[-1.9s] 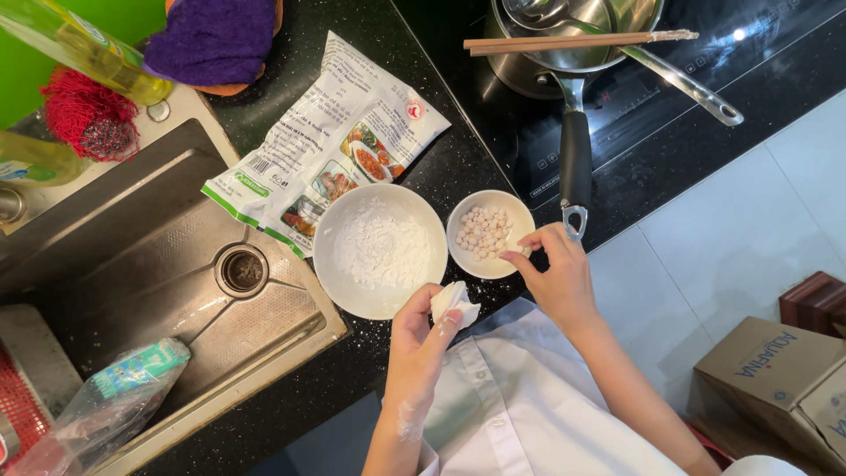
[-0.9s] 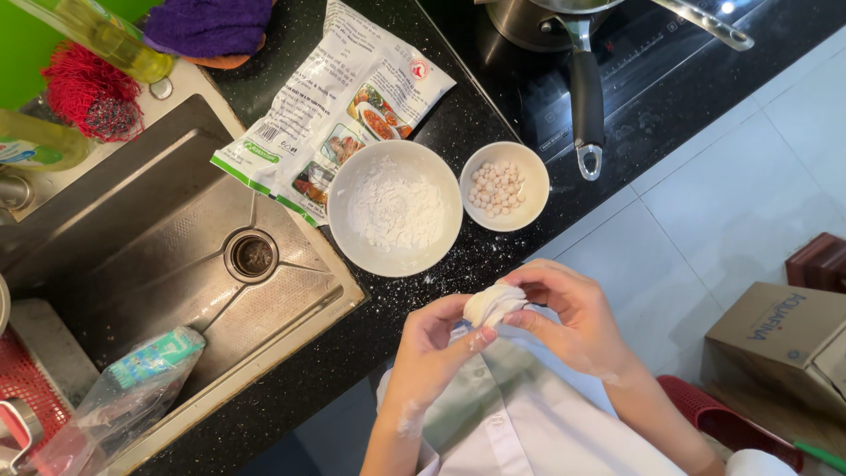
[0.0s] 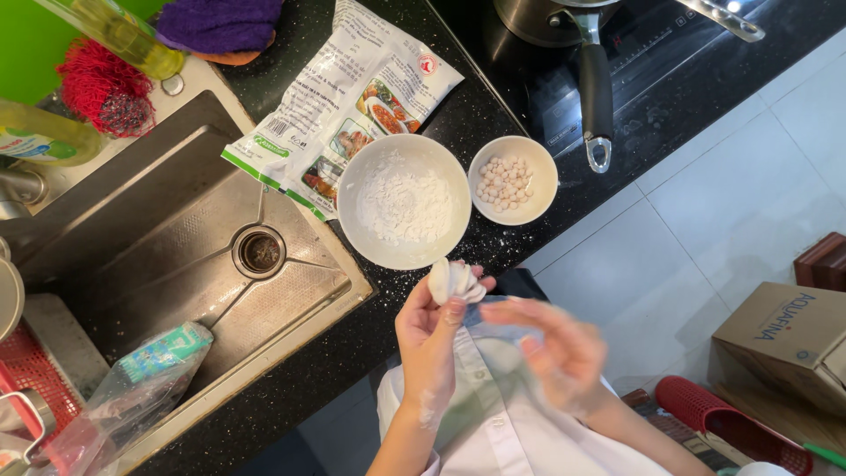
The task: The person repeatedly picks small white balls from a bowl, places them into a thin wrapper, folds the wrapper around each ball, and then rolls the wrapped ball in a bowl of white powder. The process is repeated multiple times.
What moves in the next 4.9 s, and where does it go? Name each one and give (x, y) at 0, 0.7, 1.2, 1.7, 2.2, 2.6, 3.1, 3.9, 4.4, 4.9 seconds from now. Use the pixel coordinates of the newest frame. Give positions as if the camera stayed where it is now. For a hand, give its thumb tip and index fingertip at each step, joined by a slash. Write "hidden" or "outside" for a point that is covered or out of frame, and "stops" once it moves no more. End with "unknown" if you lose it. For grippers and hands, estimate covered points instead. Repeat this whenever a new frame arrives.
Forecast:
lump of white dough: (453, 282) (474, 291) (489, 275) (457, 250) (440, 262) (441, 253) (452, 221) (463, 197) (473, 240) (454, 288)
left hand: (461, 295)/(459, 265) (483, 296)/(479, 280) (494, 279)/(488, 265) (459, 251)/(461, 233) (441, 261)/(443, 248) (441, 254)/(443, 239) (449, 220)/(453, 204) (460, 198)/(460, 184) (479, 240)/(472, 227) (464, 294)/(455, 278)
right hand: (524, 337)/(514, 294) (510, 304)/(509, 287) (529, 280)/(538, 285) (561, 248)/(548, 240) (559, 258)/(549, 250) (567, 225)/(559, 216) (535, 197)/(552, 188) (543, 189)/(537, 172) (515, 255)/(518, 244) (500, 302)/(498, 288)

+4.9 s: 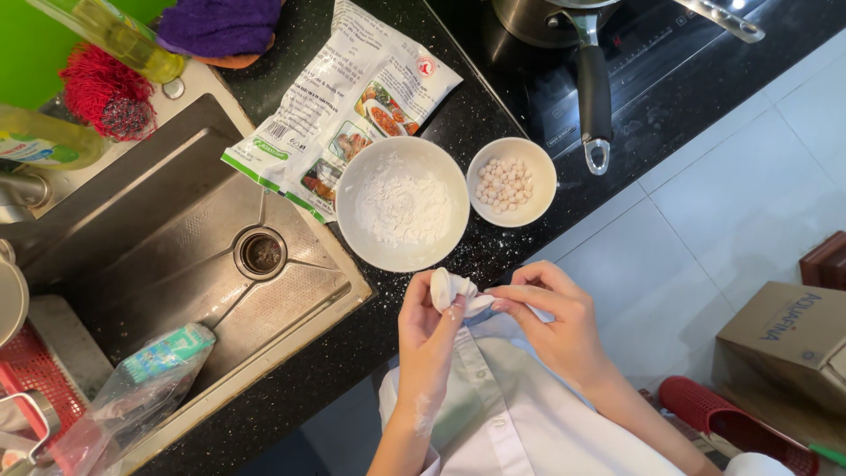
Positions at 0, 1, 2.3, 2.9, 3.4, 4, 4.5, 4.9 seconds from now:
lump of white dough: (453, 291) (443, 311) (461, 258) (467, 213) (467, 209) (469, 255) (456, 304) (460, 317)
left hand: (463, 298)/(454, 282) (454, 320)/(446, 301) (466, 261)/(459, 239) (472, 217)/(462, 197) (473, 212)/(462, 191) (480, 267)/(466, 240) (469, 315)/(456, 291) (473, 327)/(462, 306)
right hand: (500, 305)/(499, 290) (538, 311)/(535, 329) (552, 264)/(555, 254) (541, 199)/(530, 182) (509, 199)/(508, 175) (515, 263)/(506, 241) (503, 317)/(506, 302) (514, 316)/(508, 310)

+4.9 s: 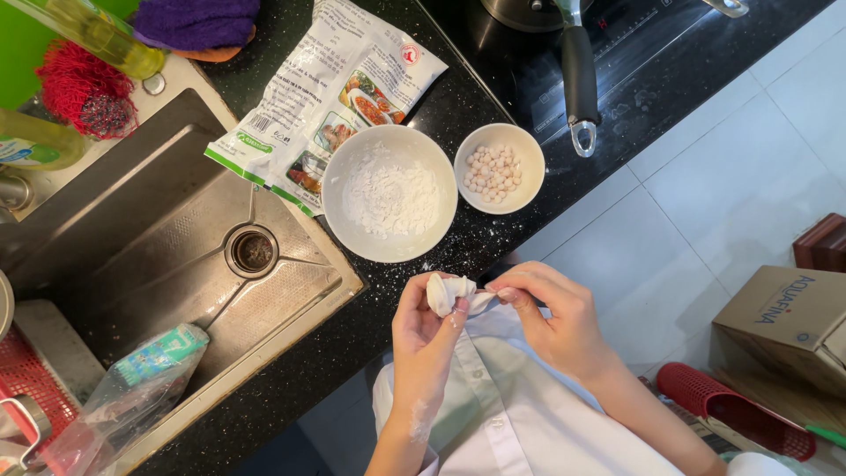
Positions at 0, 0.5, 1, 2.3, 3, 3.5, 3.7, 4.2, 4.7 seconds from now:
lump of white dough: (451, 292) (450, 277) (459, 238) (459, 233) (446, 300) (441, 308) (435, 296) (446, 258) (453, 218)
left hand: (464, 301)/(453, 282) (465, 285)/(453, 266) (474, 247)/(462, 226) (474, 244)/(457, 219) (464, 314)/(447, 287) (459, 322)/(444, 296) (453, 312)/(437, 284) (466, 269)/(449, 244) (470, 223)/(456, 203)
right hand: (505, 289)/(499, 284) (532, 258)/(521, 253) (542, 208)/(535, 204) (493, 260)/(489, 218) (486, 318)/(495, 304) (511, 297)/(503, 296) (515, 292)/(520, 283) (524, 209)/(519, 208) (469, 191)/(477, 176)

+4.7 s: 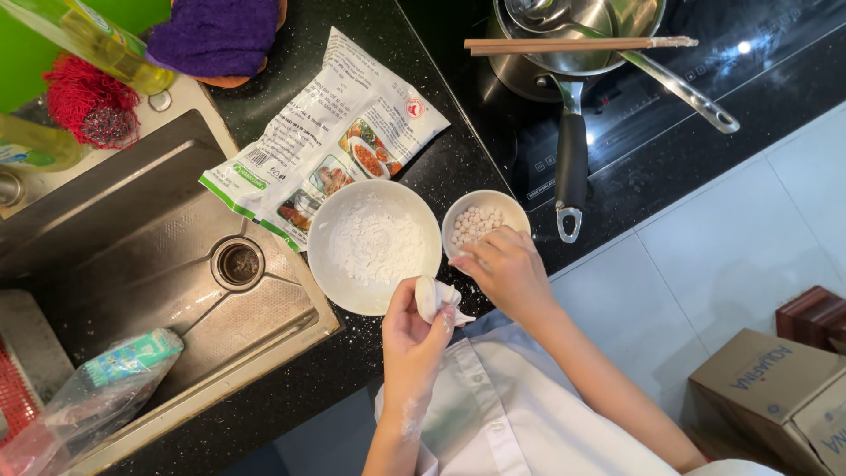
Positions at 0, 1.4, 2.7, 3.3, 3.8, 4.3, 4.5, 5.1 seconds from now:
lump of white dough: (436, 299) (410, 345) (406, 291) (443, 303) (472, 321) (502, 316) (519, 320) (505, 355)
left hand: (452, 307)/(441, 283) (427, 367)/(412, 329) (415, 305)/(406, 273) (447, 323)/(438, 291) (467, 316)/(464, 309) (461, 375)/(464, 323) (487, 370)/(507, 351) (479, 374)/(487, 367)
right hand: (457, 265)/(466, 251) (468, 352)/(460, 333) (495, 256)/(505, 264) (494, 260)/(503, 233) (484, 346)/(479, 297) (551, 285)/(544, 269) (515, 275)/(513, 252) (527, 332)/(517, 310)

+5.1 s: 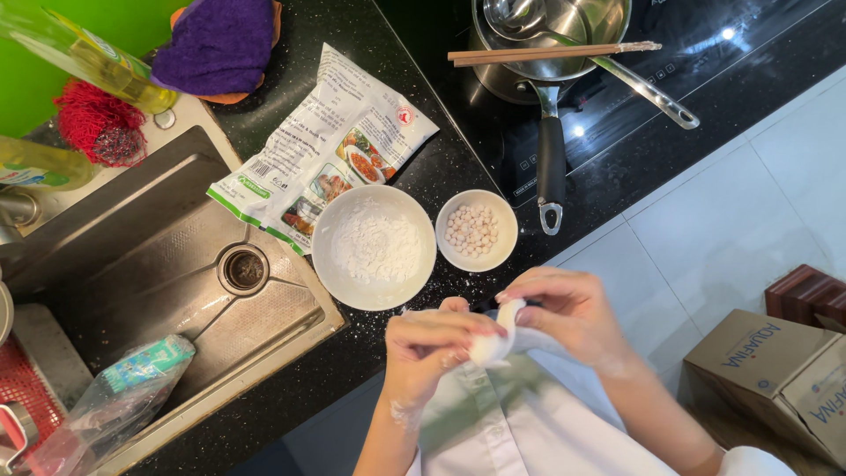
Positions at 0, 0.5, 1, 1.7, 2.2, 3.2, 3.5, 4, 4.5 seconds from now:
lump of white dough: (494, 337) (479, 275) (470, 336) (487, 285) (453, 276) (453, 246) (453, 246) (510, 302) (516, 277)
left hand: (472, 354)/(478, 347) (469, 321)/(478, 264) (397, 347)/(450, 360) (501, 330)/(506, 295) (480, 328)/(471, 287) (483, 305)/(472, 261) (482, 306)/(471, 266) (488, 374)/(509, 328) (507, 354)/(514, 299)
right hand: (515, 317)/(505, 298) (503, 309)/(514, 287) (501, 322)/(502, 319) (520, 286)/(519, 293) (522, 280)/(515, 271) (496, 229)/(492, 228) (488, 235)/(476, 224) (516, 276)/(501, 277) (523, 299)/(514, 258)

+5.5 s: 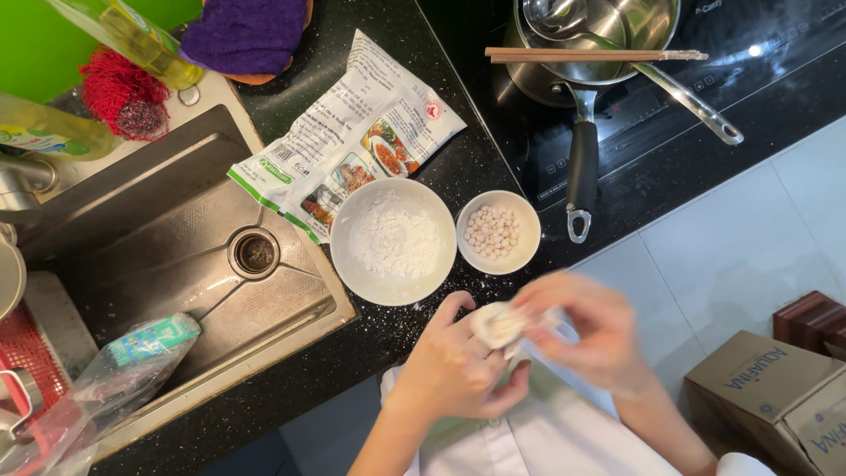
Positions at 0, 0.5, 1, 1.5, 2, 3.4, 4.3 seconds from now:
lump of white dough: (504, 324) (483, 314) (554, 289) (512, 295) (504, 300) (454, 303) (448, 282)
left hand: (519, 367)/(499, 358) (521, 346)/(501, 334) (534, 329)/(511, 263) (490, 304)/(495, 280) (485, 326)/(490, 286) (484, 319)/(457, 290) (474, 298)/(449, 271)
right hand: (534, 329)/(533, 307) (504, 322)/(489, 302) (587, 286)/(577, 254) (566, 282)/(538, 269) (542, 306)/(551, 295) (514, 312)/(514, 311) (499, 252)/(506, 246)

